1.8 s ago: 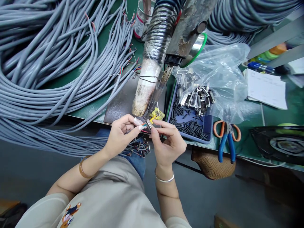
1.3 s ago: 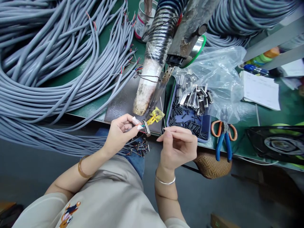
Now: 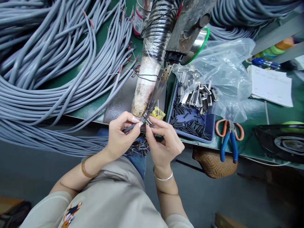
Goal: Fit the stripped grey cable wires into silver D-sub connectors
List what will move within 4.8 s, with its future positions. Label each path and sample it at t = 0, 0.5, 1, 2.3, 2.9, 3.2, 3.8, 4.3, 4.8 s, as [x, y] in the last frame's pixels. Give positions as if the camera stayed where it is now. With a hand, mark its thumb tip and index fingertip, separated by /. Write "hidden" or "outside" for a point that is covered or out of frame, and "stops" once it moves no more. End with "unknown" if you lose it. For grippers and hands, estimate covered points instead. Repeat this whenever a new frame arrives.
grey cable with silver D-sub connector: [143, 123] [143, 122] [142, 123] [144, 122] [143, 125] [144, 131] [142, 133] [142, 124] [142, 121]
thin silver solder wire: [158, 106] [159, 105] [157, 107] [159, 105] [162, 105] [166, 115] [162, 110] [161, 105] [159, 105]
left hand: [142, 123]/[138, 126] [142, 123]/[137, 125] [142, 126]/[137, 127] [140, 124]/[137, 126] [142, 130]/[140, 127] [137, 140]/[134, 138] [139, 138]/[133, 137] [142, 128]/[137, 128] [142, 124]/[138, 128]
right hand: [146, 126]/[148, 131] [146, 127]/[147, 133] [146, 129]/[147, 134] [147, 126]/[148, 129] [150, 130]/[151, 134] [166, 136]/[168, 137] [149, 137]/[150, 140] [148, 130]/[148, 134] [148, 126]/[148, 129]

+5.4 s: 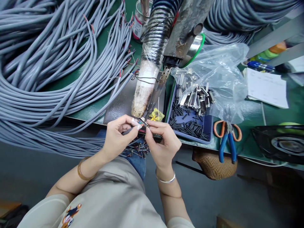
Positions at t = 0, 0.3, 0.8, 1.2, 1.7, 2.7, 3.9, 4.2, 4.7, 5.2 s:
grey cable with silver D-sub connector: [141, 124] [141, 123] [141, 123] [147, 137] [145, 138] [140, 133] [141, 124] stops
thin silver solder wire: [158, 106] [156, 109] [158, 106] [165, 110] [159, 108] [160, 114] [160, 107] stops
left hand: [141, 126]/[137, 128] [140, 125]/[136, 128] [140, 127]/[137, 129] [146, 138]/[142, 140] [138, 148]/[146, 148] [142, 139]/[136, 138] [143, 128]/[135, 129] [142, 125]/[138, 127] [142, 124]/[138, 127] [141, 127]/[137, 128]
right hand: [148, 128]/[147, 132] [147, 127]/[146, 130] [145, 128]/[146, 132] [149, 141]/[151, 144] [149, 133]/[153, 139] [153, 141]/[152, 139] [147, 133]/[147, 136] [148, 131]/[149, 135] stops

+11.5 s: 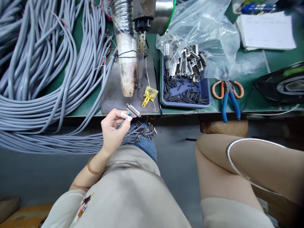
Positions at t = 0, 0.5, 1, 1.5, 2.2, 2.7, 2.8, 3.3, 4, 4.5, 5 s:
grey cable with silver D-sub connector: [132, 113] [135, 110] [142, 116] [148, 130] [139, 112] [138, 112] [139, 112] [141, 115] [135, 110] [135, 104] [135, 101]
thin silver solder wire: [149, 84] [149, 84] [153, 92] [158, 101] [170, 73] [150, 94] [151, 95] [147, 95] [159, 88] [146, 89] [144, 90]
left hand: [130, 117]/[126, 120] [133, 122]/[133, 113] [137, 120]/[136, 124] [148, 131]/[146, 131] [139, 117]/[136, 118] [140, 117]/[133, 117] [140, 117]/[133, 118] [141, 121]/[139, 115] [138, 116]/[131, 117] [137, 106]/[128, 110] [137, 101]/[128, 107]

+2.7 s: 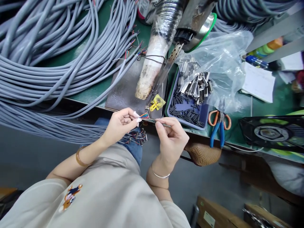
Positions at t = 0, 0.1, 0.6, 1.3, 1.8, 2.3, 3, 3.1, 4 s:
grey cable with silver D-sub connector: [145, 116] [145, 116] [147, 120] [143, 113] [145, 107] [146, 104] [145, 104] [145, 105] [144, 106]
thin silver solder wire: [162, 103] [163, 103] [159, 102] [175, 99] [160, 96] [159, 97] stops
left hand: [147, 121]/[138, 119] [146, 121]/[137, 119] [146, 125]/[144, 118] [145, 120]/[136, 119] [147, 110]/[136, 111] [149, 105]/[137, 108] [145, 107]/[138, 108] [144, 108]/[137, 109] [145, 112]/[138, 111]
right hand: [157, 121]/[155, 122] [157, 121]/[155, 122] [151, 123]/[151, 118] [180, 120]/[176, 112] [152, 114]/[154, 119] [153, 111]/[156, 116] [150, 111]/[150, 115] stops

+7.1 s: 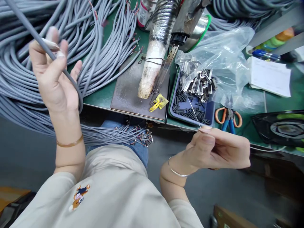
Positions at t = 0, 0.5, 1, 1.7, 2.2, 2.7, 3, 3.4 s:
grey cable with stripped coloured wires: [51, 54] [143, 115] [146, 117] [141, 115] [144, 118] [142, 115] [145, 117] [147, 119]
thin silver solder wire: [194, 113] [176, 108] [163, 99] [161, 98] [160, 99] [163, 103] [160, 101] [160, 102]
left hand: [60, 64]/[51, 50] [148, 121]/[148, 119] [148, 120]/[148, 118] [144, 117]/[142, 117] [147, 121]/[144, 120] [148, 117]/[143, 116] [147, 120]/[148, 120] [146, 122]/[151, 123]
right hand: [204, 135]/[206, 128] [177, 124]/[171, 120] [153, 116]/[151, 119] [153, 117]/[149, 118] [154, 115]/[152, 116] [155, 120]/[152, 122] [152, 117]/[150, 119] [152, 117]/[152, 120]

